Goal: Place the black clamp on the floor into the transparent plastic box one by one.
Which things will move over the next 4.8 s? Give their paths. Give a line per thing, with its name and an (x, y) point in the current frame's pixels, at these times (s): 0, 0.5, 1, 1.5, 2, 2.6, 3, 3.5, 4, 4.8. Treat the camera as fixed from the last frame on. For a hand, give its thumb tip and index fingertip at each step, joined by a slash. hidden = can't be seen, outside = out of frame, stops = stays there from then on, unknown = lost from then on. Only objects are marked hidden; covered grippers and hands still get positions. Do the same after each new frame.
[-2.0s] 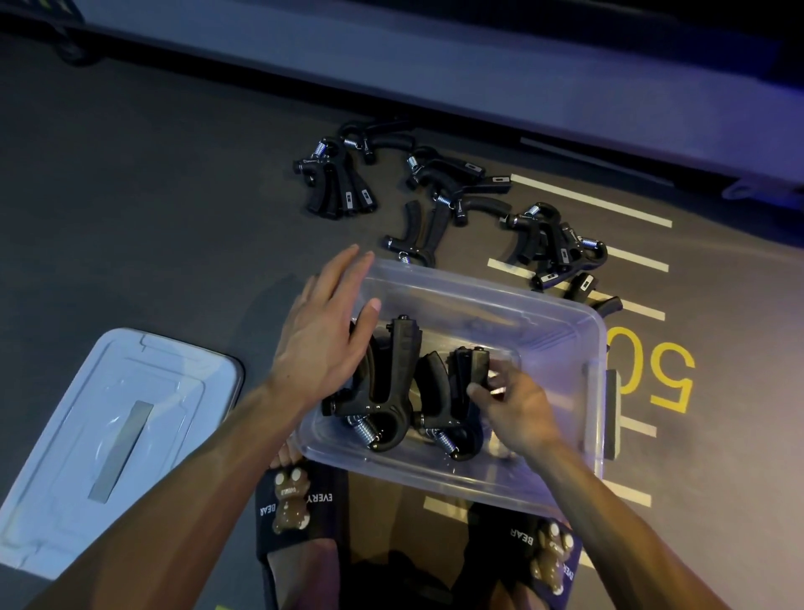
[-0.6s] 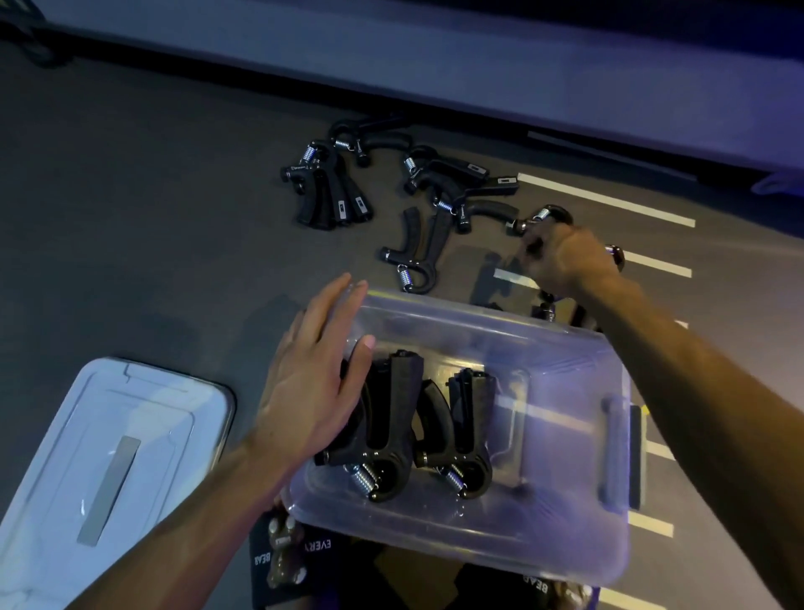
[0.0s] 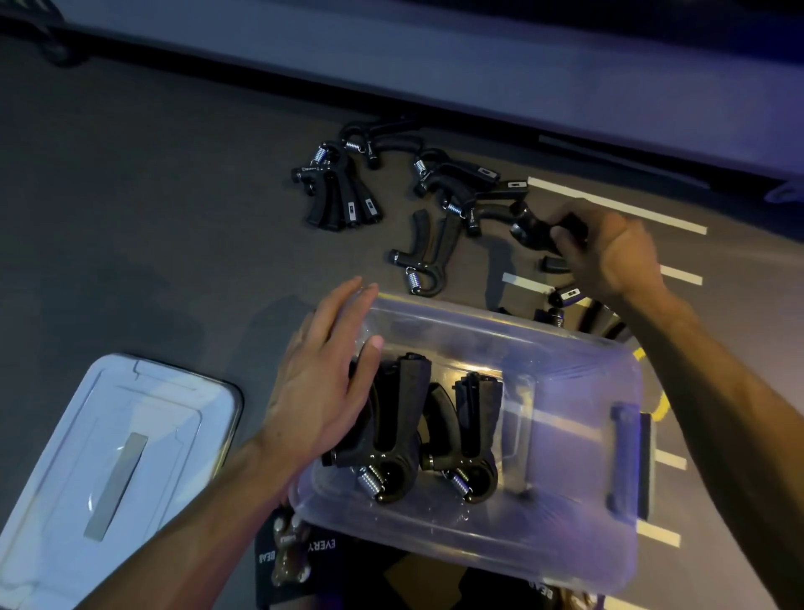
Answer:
black hand grip clamp: (553, 234) (549, 381) (462, 450) (466, 441) (463, 438) (460, 447) stops
black hand grip clamp: (327, 191) (327, 191) (327, 191) (327, 191) (327, 191) (327, 191) (327, 191) (338, 196) (338, 201) (453, 388)
left hand: (373, 335)/(369, 290) (373, 339)/(368, 290) (373, 339)/(368, 289) (373, 339)/(368, 289) (375, 340)/(368, 289) (356, 285)/(373, 284) (356, 241)/(360, 224) (365, 232)/(372, 217) (366, 246)/(361, 236) (431, 299)/(441, 267)
right hand: (554, 229)/(553, 225) (588, 326)/(571, 327) (441, 400)/(446, 396) (482, 434)/(510, 402) (469, 442)/(498, 401) (482, 299)/(468, 286) (463, 276)/(451, 268) (460, 275)/(454, 272) (465, 277)/(457, 273) (470, 360)/(470, 330)

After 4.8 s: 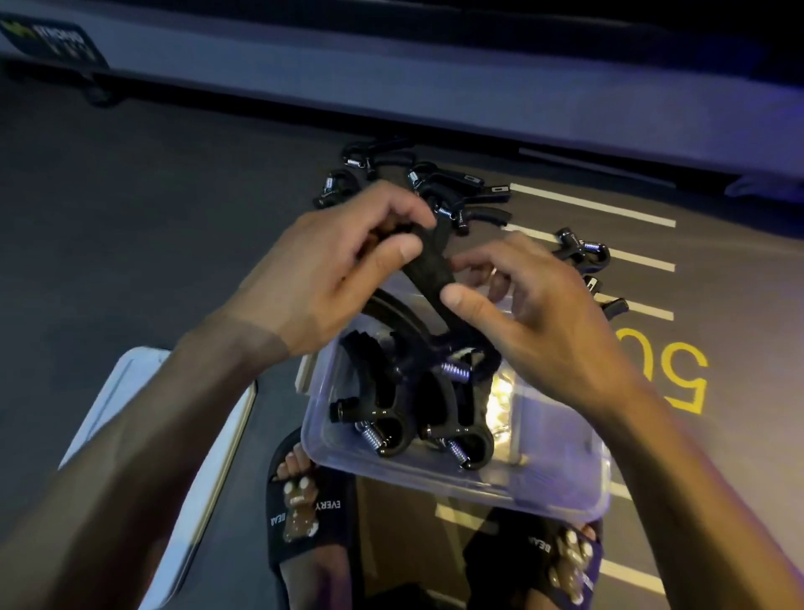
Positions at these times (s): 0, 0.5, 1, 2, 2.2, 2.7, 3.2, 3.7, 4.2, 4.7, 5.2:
black hand grip clamp: (433, 314) (490, 403) (470, 414) (459, 412) (458, 411) (460, 413) (460, 424) (460, 424) (460, 424) (460, 424) hidden
black hand grip clamp: (337, 189) (337, 189) (337, 189) (337, 189) (337, 189) (337, 189) (337, 189) (349, 203) (385, 178) (491, 364) (463, 411)
left hand: (411, 235)/(420, 218) (418, 284)/(423, 254) (382, 307)/(380, 272) (380, 306)/(379, 273) (380, 305)/(379, 272) (378, 299)/(380, 265) (344, 246)/(357, 236) (353, 231)/(355, 223) (346, 184)/(352, 162) (410, 283)/(424, 277) (383, 303)/(380, 267)
right hand: (446, 291)/(448, 274) (505, 370)/(522, 395) (490, 382)/(495, 402) (470, 391)/(488, 394) (462, 393)/(486, 392) (471, 361)/(497, 381) (452, 263)/(449, 275) (451, 257)/(450, 266) (473, 240)/(481, 199) (501, 341)/(509, 365) (481, 386)/(494, 400)

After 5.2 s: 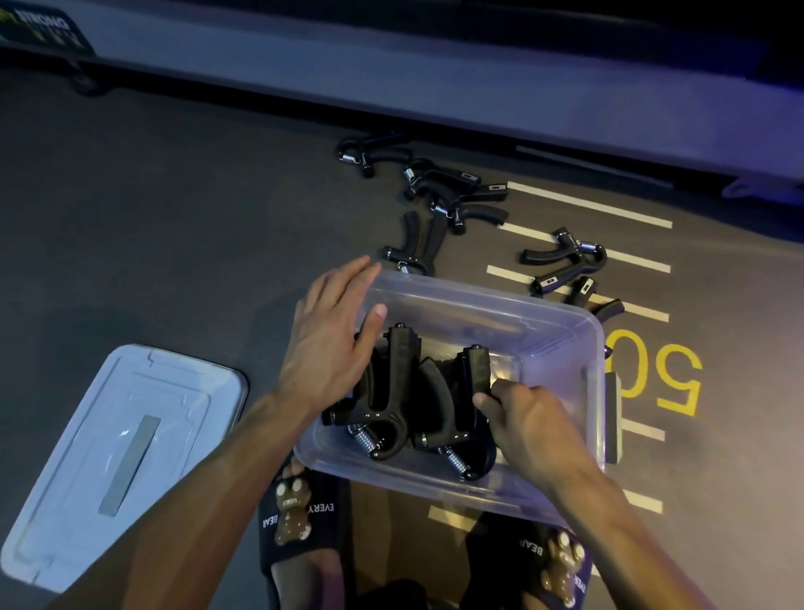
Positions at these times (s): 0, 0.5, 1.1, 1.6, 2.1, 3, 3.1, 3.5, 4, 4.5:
black hand grip clamp: (417, 245) (417, 245) (417, 245) (416, 248) (413, 253) (486, 390) (481, 414) (458, 413) (449, 408) (451, 409)
left hand: (377, 304)/(374, 267) (376, 304)/(374, 268) (369, 266)/(384, 267) (375, 261)/(385, 251) (391, 261)/(390, 247) (423, 377)/(415, 343) (392, 349)/(387, 320) (382, 346)/(380, 313) (411, 378)/(405, 328) (434, 424)/(445, 361)
right hand: (476, 388)/(488, 402) (468, 390)/(485, 396) (483, 288)/(489, 308) (468, 264)/(464, 276) (464, 260)/(460, 267) (513, 339)/(510, 349) (501, 365)/(499, 371) (462, 396)/(487, 389) (453, 404)/(479, 403) (449, 438)/(470, 418)

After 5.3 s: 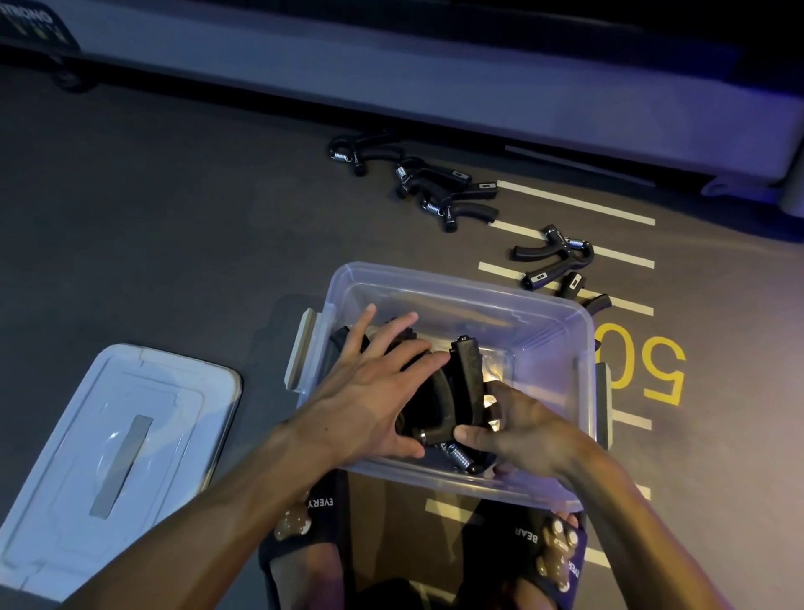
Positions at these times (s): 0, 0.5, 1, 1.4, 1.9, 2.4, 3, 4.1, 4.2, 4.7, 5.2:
black hand grip clamp: (452, 402) (448, 400) (450, 400) (451, 428) stops
black hand grip clamp: hidden hidden hidden hidden (515, 300) (525, 282) (584, 232) (505, 385) (503, 388) (494, 397) (493, 403)
black hand grip clamp: (583, 296) (583, 296) (583, 296) (583, 296) (583, 296) (583, 296) (583, 296) (573, 317) (571, 319) (564, 321) (566, 323)
transparent plastic box: (447, 381) (447, 381) (447, 381) (447, 381) (443, 387) (431, 362) stops
left hand: (427, 457)/(446, 349) (420, 455)/(447, 350) (436, 453)/(450, 344) (458, 320)/(467, 273) (455, 283)/(473, 281) (444, 260)/(461, 259) (515, 194)/(508, 189) (529, 381)/(522, 349) (521, 388)/(514, 356) (510, 407)/(503, 367) (511, 405)/(497, 373)
right hand: (453, 431)/(461, 395) (448, 427)/(467, 398) (446, 427)/(466, 396) (548, 284)/(539, 285) (524, 300)/(545, 306) (525, 290)/(534, 292) (596, 232)/(633, 228) (592, 316)/(584, 314) (590, 321)/(584, 316) (553, 295)/(580, 294) (567, 294)/(594, 283)

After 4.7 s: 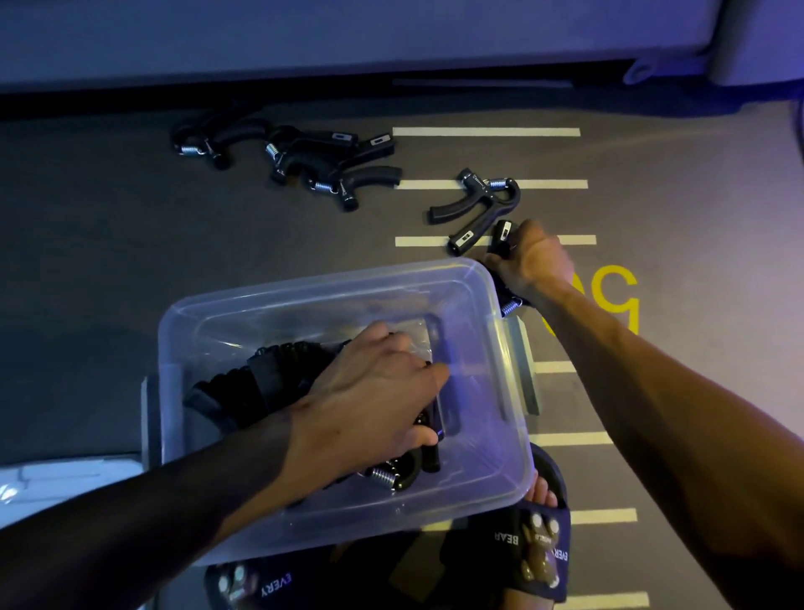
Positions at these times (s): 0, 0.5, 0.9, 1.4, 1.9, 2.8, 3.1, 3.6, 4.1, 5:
black hand grip clamp: (506, 274) (510, 275) (511, 276) (506, 285) (517, 296) (478, 422) (452, 427) (451, 433) (447, 433) (445, 422)
left hand: (450, 433)/(435, 383) (452, 428)/(430, 390) (464, 433)/(444, 381) (462, 431)/(445, 386) (462, 435)/(448, 388) (440, 442)/(416, 386) (439, 447)/(416, 384) (444, 432)/(429, 384) (444, 440)/(415, 394) (459, 438)/(440, 389)
right hand: (484, 256)/(514, 245) (499, 251)/(526, 228) (498, 260)/(505, 223) (481, 284)/(484, 242) (494, 298)/(510, 273) (466, 352)/(486, 337) (444, 383)/(457, 366) (438, 400)/(449, 388) (432, 397)/(443, 400) (452, 243)/(453, 230)

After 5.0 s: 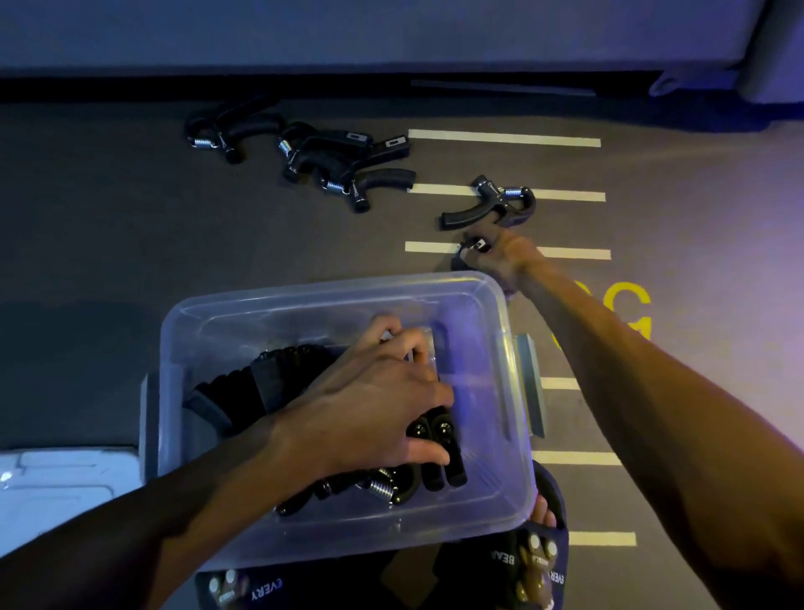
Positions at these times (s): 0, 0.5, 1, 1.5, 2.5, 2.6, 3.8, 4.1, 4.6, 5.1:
black hand grip clamp: (447, 440) (446, 436) (447, 436) (453, 443) (451, 433) (452, 432) (453, 425) stops
black hand grip clamp: (491, 211) (511, 211) (521, 330) (468, 429) (474, 432) (475, 431) (476, 422) stops
black hand grip clamp: (367, 176) (367, 176) (367, 176) (367, 176) (367, 176) (367, 176) (367, 176) (367, 176) (359, 186) (352, 164)
left hand: (461, 457)/(443, 402) (454, 460)/(438, 405) (449, 453)/(435, 399) (450, 435)/(440, 388) (455, 433)/(427, 407) (453, 430)/(423, 406) (314, 287)/(321, 274) (282, 298)/(286, 286) (269, 291)/(266, 295) (220, 267)/(251, 299)
right hand: (463, 251)/(465, 238) (530, 214)/(521, 216) (553, 264)/(543, 242) (445, 412)/(457, 378) (456, 437)/(455, 403) (454, 433)/(457, 401) (412, 205)/(396, 210) (397, 194)/(402, 181) (387, 207)/(402, 198) (374, 115)/(429, 145)

